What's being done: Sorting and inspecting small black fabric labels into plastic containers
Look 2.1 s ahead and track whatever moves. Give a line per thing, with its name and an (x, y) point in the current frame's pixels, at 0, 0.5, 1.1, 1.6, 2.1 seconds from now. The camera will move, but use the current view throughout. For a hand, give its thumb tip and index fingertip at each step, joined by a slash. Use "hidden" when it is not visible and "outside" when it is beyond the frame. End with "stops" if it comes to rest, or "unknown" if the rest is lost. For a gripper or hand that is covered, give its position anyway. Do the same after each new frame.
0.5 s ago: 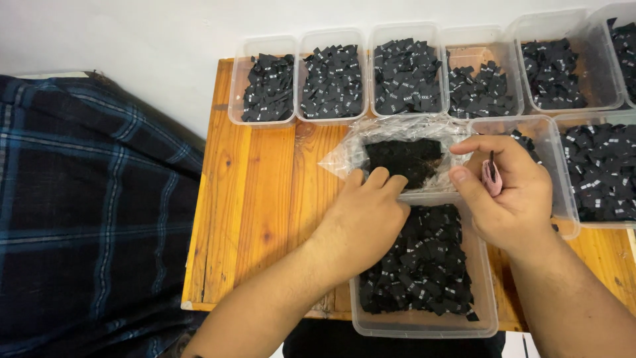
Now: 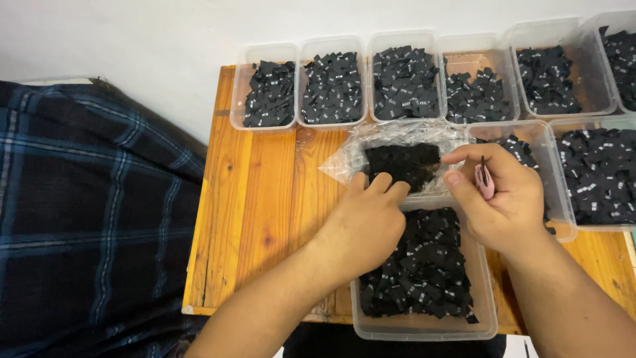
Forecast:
left hand: (387, 228)/(384, 231) (390, 231)/(395, 236) (411, 246)/(398, 243) (415, 243)/(420, 246) (416, 246)/(436, 223)

